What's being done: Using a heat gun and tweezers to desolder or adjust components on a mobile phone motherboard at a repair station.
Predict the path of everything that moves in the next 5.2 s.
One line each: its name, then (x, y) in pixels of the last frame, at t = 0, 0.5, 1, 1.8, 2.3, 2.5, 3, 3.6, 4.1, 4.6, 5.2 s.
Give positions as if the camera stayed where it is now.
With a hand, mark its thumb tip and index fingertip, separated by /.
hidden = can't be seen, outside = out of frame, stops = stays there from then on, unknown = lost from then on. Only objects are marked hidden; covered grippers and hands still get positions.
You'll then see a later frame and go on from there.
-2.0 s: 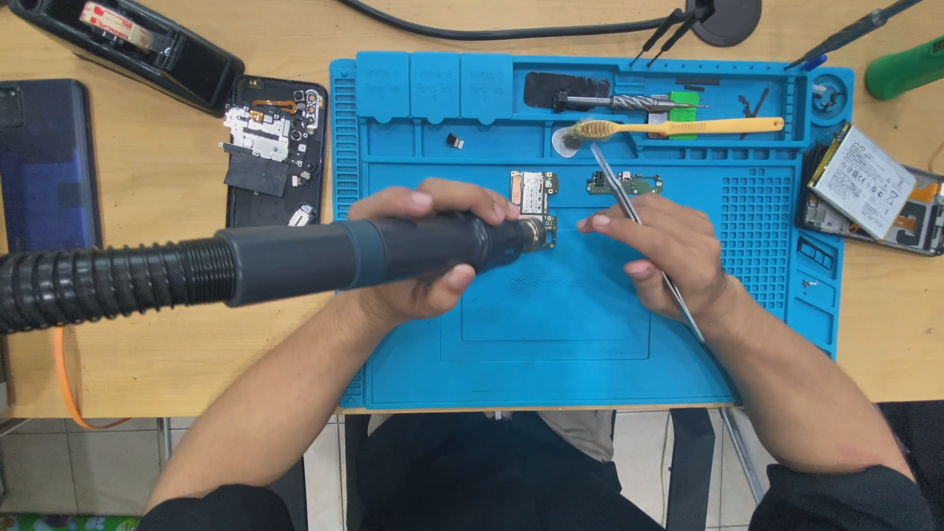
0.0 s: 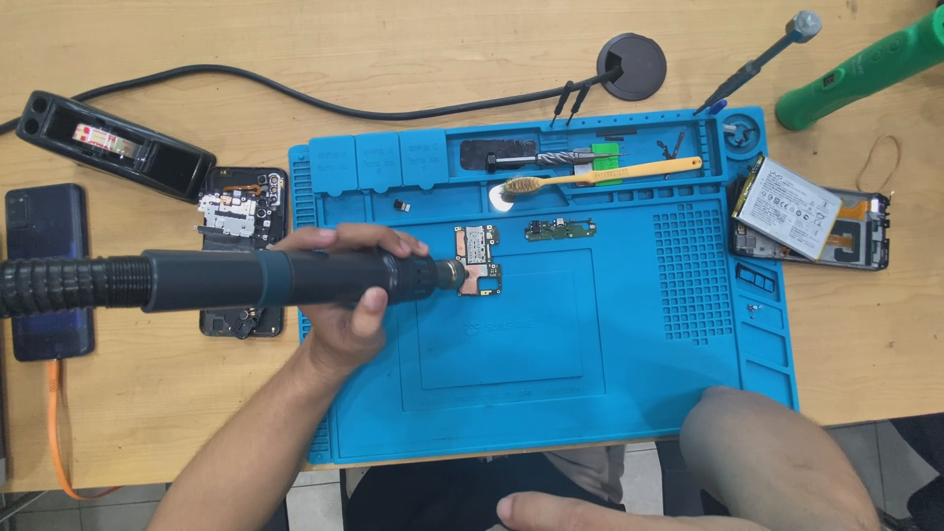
dark gray hot air gun: (302, 279) (291, 274) (287, 292) (357, 266) (327, 272) (302, 279) (290, 284) (299, 296) (292, 285) stops
metal tweezers: hidden (461, 529) (607, 240) (614, 247) (618, 252) (620, 254) (606, 273) (609, 277) (609, 277) (616, 267) (613, 275)
left hand: (384, 296)/(332, 240) (372, 282)/(323, 236) (381, 298)/(333, 251) (385, 286)/(387, 231) (390, 281)/(362, 237) (394, 291)/(349, 244) (394, 297)/(345, 247) (401, 313)/(354, 257) (396, 300)/(349, 246) stops

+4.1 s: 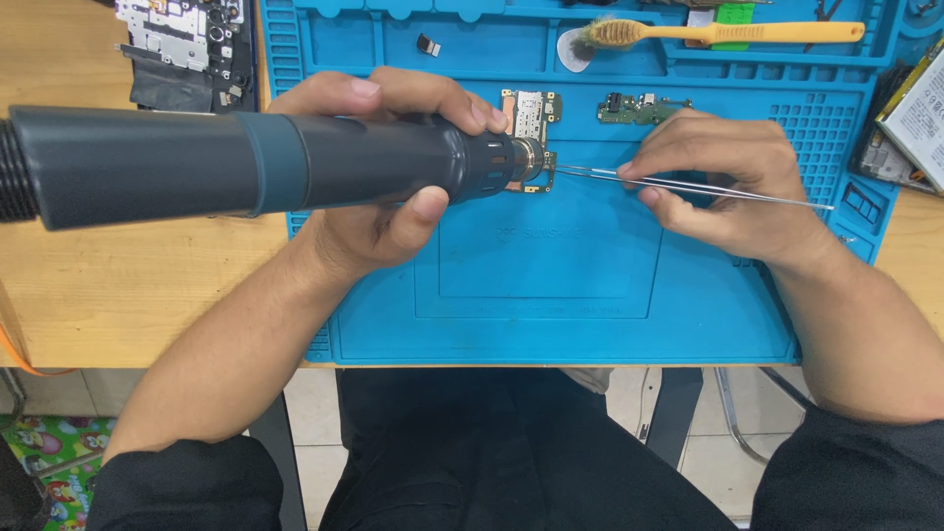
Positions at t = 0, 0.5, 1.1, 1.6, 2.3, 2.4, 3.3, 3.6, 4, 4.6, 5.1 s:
dark gray hot air gun: (283, 162) (277, 158) (288, 159) (302, 187) (334, 185) (338, 178) (295, 169) (265, 145) (278, 160) (274, 132) (306, 136)
metal tweezers: (696, 187) (710, 175) (702, 184) (721, 169) (588, 451) (540, 430) (903, 438) (699, 69) (745, 97) (770, 57) (741, 79)
left hand: (435, 197)/(372, 106) (433, 198)/(369, 106) (437, 197)/(377, 108) (448, 218)/(390, 132) (445, 213)/(384, 156) (449, 209)/(391, 161) (415, 198)/(343, 130) (393, 172)/(315, 88) (408, 178)/(336, 97) (408, 166)/(340, 76) (414, 163)/(348, 73)
right hand: (632, 190)/(623, 179) (649, 177)/(637, 158) (637, 186)/(625, 175) (664, 160)/(649, 144) (572, 452)/(556, 427) (534, 441)/(515, 418) (820, 458)/(842, 403) (681, 84)/(682, 13) (711, 89)/(712, 40) (712, 45)/(709, 20) (679, 64)/(681, 39)

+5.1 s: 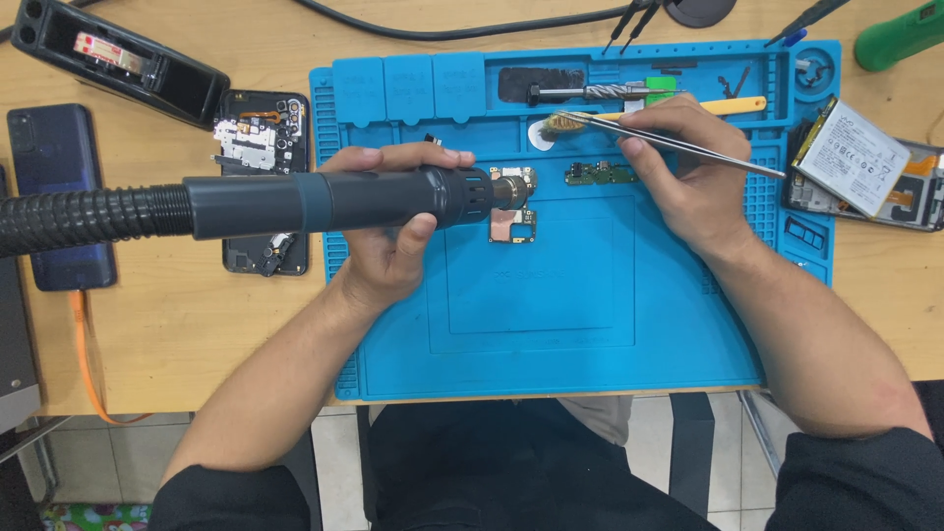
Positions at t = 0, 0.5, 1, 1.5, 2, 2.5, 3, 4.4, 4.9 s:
dark gray hot air gun: (351, 201) (355, 200) (333, 192) (332, 196) (332, 193) (331, 192) (335, 191) (342, 192) (345, 192)
metal tweezers: (673, 143) (665, 152) (659, 179) (662, 178) (655, 176) (653, 185) stops
right hand: (624, 136)/(623, 119) (622, 140)/(616, 128) (603, 181)/(598, 173) (606, 179)/(600, 171) (601, 178)/(596, 167) (602, 186)/(596, 178) (608, 188)/(595, 178) stops

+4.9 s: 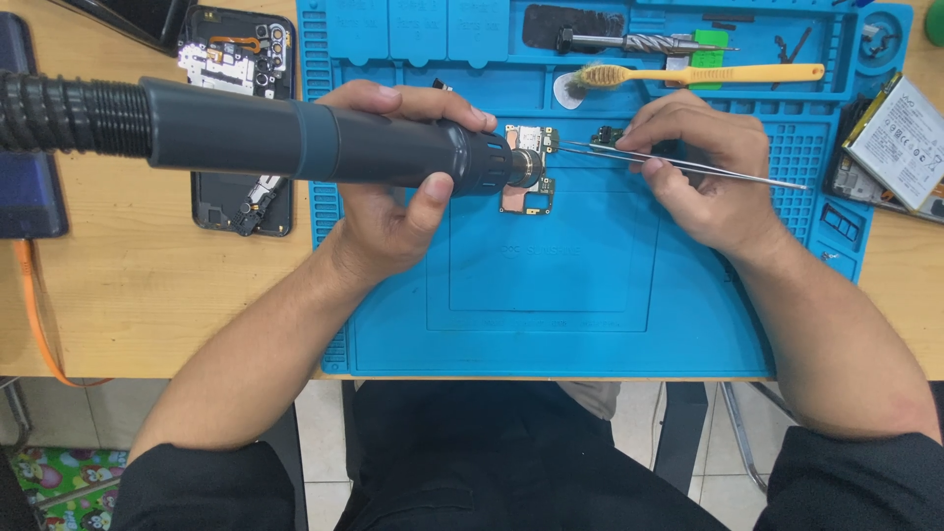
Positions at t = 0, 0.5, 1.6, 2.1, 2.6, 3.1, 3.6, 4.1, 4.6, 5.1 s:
dark gray hot air gun: (339, 145) (340, 144) (330, 155) (327, 151) (313, 137) (322, 131) (332, 142) (340, 142) (332, 149) (331, 143)
metal tweezers: (684, 165) (684, 162) (658, 144) (670, 140) (675, 156) (676, 169) (679, 178) (680, 181) (690, 163) (680, 172)
right hand: (642, 156)/(622, 147) (642, 154)/(626, 148) (641, 144)/(625, 117) (669, 135)/(632, 114) (649, 137)/(624, 126) (626, 182)/(612, 163) (625, 195)/(613, 179) (623, 198)/(610, 184) (630, 184)/(616, 169) (623, 191)/(611, 175)

